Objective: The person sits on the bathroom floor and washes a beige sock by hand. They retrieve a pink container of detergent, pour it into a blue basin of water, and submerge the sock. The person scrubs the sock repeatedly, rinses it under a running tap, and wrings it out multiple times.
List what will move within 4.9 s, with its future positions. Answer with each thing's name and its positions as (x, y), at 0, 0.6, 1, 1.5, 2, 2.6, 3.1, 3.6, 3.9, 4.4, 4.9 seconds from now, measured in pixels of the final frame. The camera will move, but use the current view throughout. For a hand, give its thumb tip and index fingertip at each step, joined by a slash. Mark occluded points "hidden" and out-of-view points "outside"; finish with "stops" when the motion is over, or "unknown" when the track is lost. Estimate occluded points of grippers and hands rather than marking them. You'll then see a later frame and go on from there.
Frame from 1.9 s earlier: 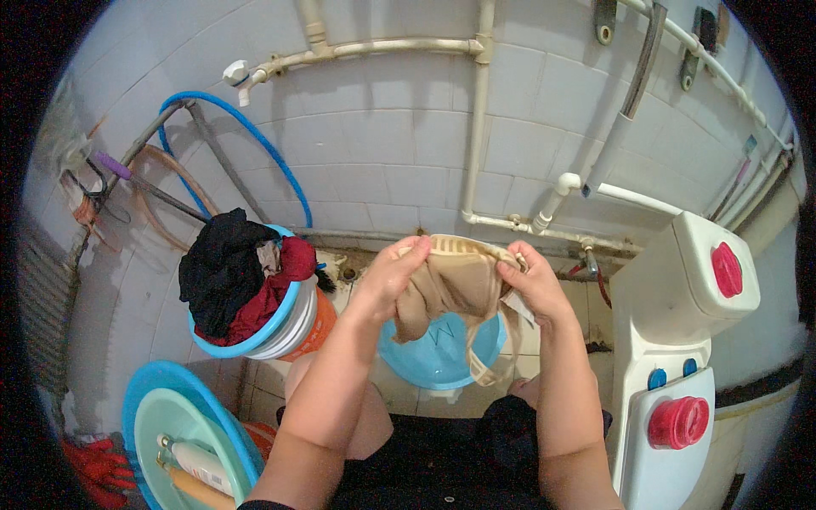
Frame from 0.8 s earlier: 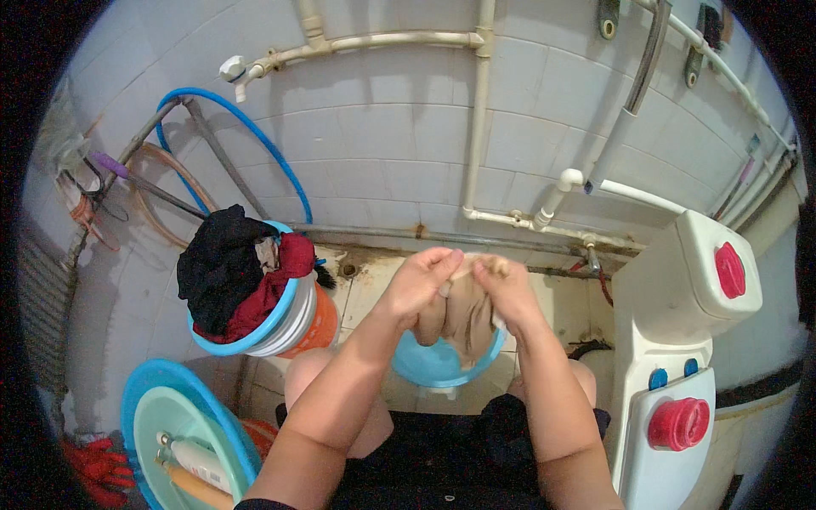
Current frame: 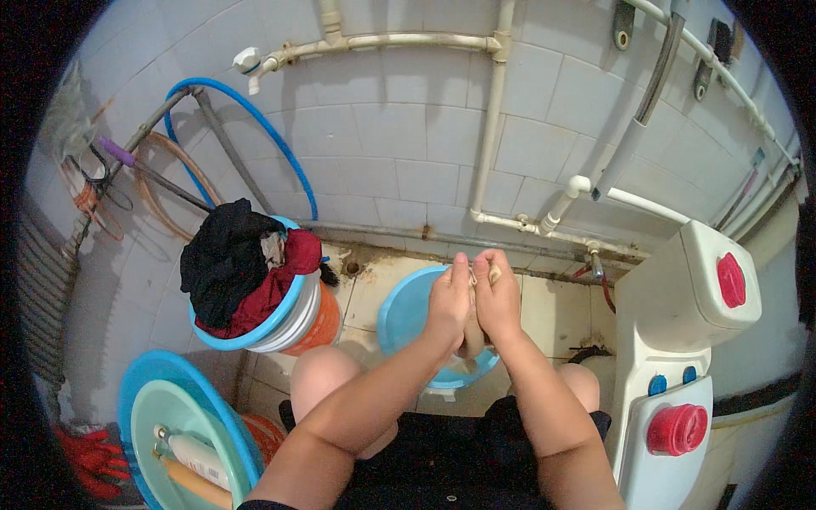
beige garment with ribbed band: (474, 312) (477, 304) (471, 290) (470, 298) (480, 288) (456, 300) (489, 302) (460, 281) (457, 289) (480, 320) (454, 276)
left hand: (455, 251)/(474, 267) (478, 278)/(471, 276) (453, 245)/(465, 247) (446, 247)/(467, 272) (463, 249)/(479, 257) (455, 255)/(471, 269) (499, 269)/(508, 270) (407, 219)/(423, 224) (436, 238)/(451, 255) (480, 266)/(495, 273) (421, 222)/(437, 227)
right hand: (471, 265)/(475, 262) (496, 266)/(491, 265) (510, 261)/(504, 259) (471, 273)/(472, 265) (522, 239)/(516, 239) (439, 311)/(439, 302) (490, 256)/(501, 254) (495, 267)/(502, 260) (429, 302)/(429, 292) (482, 258)/(484, 251) (486, 283)/(495, 276)

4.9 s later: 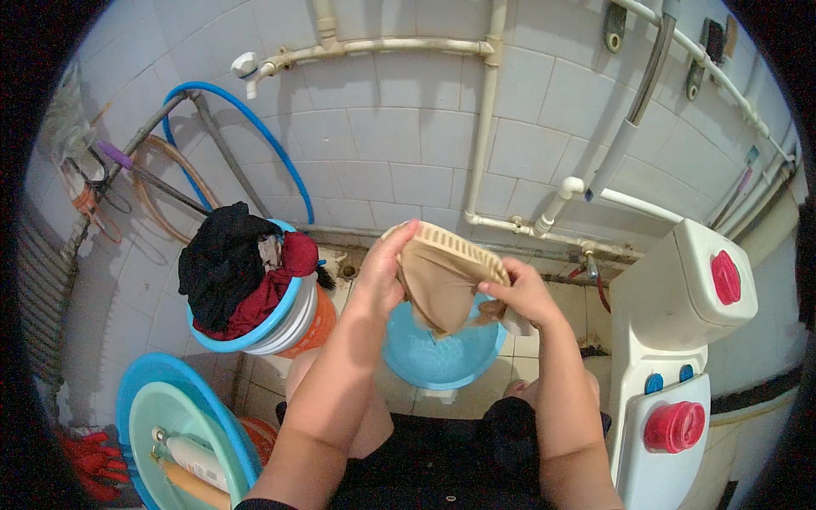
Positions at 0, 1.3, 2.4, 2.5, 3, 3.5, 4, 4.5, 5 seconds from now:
beige garment with ribbed band: (449, 278) (453, 323) (456, 290) (469, 304) (485, 290) (486, 298) (481, 305) (449, 291) (464, 338)
left hand: (416, 224)/(431, 230) (446, 263)/(467, 280) (427, 255)/(428, 252) (455, 285)/(453, 271) (466, 301)/(464, 268) (458, 280)/(461, 262) (478, 286)/(474, 274) (441, 244)/(453, 263) (450, 261)/(470, 275)
right hand: (481, 284)/(490, 278) (444, 290)/(447, 273) (540, 243)/(520, 236) (547, 238)/(520, 227) (507, 259)/(527, 228) (526, 256)/(526, 233) (512, 261)/(504, 252) (438, 299)/(445, 281) (456, 273)/(463, 269)

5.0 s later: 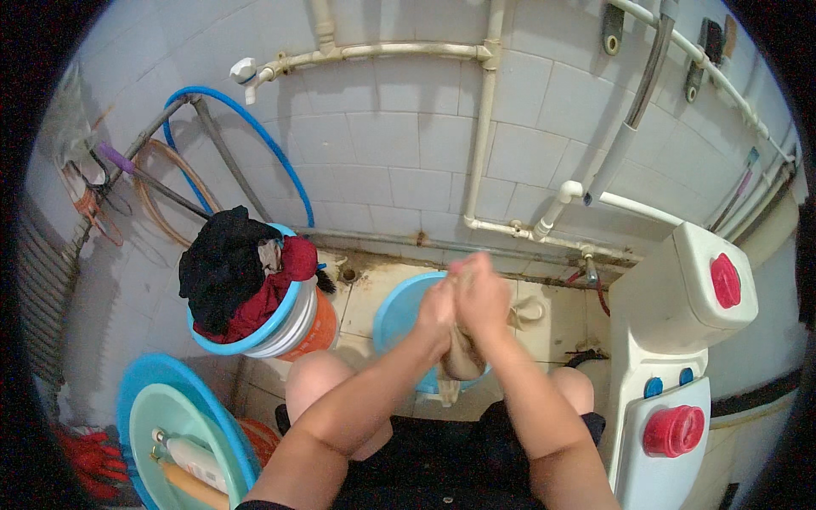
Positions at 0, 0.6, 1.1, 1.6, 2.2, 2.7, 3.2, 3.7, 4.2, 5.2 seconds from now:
beige garment with ribbed band: (462, 342) (461, 303) (467, 334) (452, 319) (471, 289) (466, 314) (468, 319) (447, 303) (462, 307) (462, 279)
left hand: (448, 264)/(468, 279) (436, 241)/(454, 266) (436, 264)/(459, 280) (417, 237)/(433, 265) (437, 254)/(445, 257) (447, 255)/(466, 271) (456, 263)/(477, 276) (436, 245)/(447, 260) (440, 254)/(466, 264) (426, 236)/(441, 239)
right hand: (454, 277)/(461, 273) (480, 265)/(473, 258) (453, 274)/(462, 275) (439, 296)/(450, 271) (528, 246)/(520, 243) (453, 279)/(459, 284) (472, 261)/(474, 253) (450, 294)/(459, 285) (442, 282)/(469, 254) (486, 275)/(487, 265)

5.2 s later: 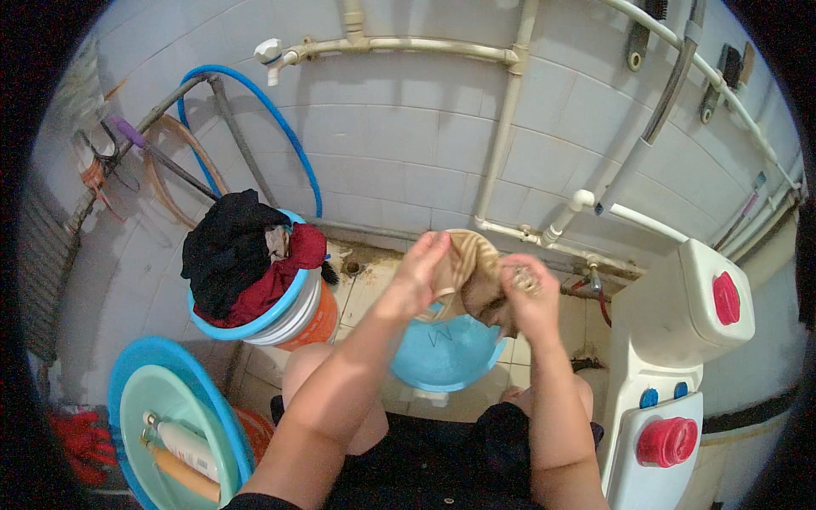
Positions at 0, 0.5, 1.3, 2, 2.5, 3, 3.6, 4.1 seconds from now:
beige garment with ribbed band: (474, 278) (464, 313) (508, 288) (506, 302) (473, 281) (461, 285) (463, 322) (456, 297)
left hand: (442, 233)/(456, 237) (460, 263)/(474, 276) (427, 271)/(421, 270) (470, 289)/(468, 272) (441, 235)/(452, 230) (446, 253)/(446, 231) (473, 272)/(479, 272) (449, 244)/(468, 250)
right hand: (500, 276)/(501, 266) (442, 297)/(457, 299) (584, 242)/(574, 246) (555, 251)/(542, 251) (500, 285)/(495, 271) (503, 278)/(499, 262) (487, 277)/(490, 264) (491, 301)/(504, 299)

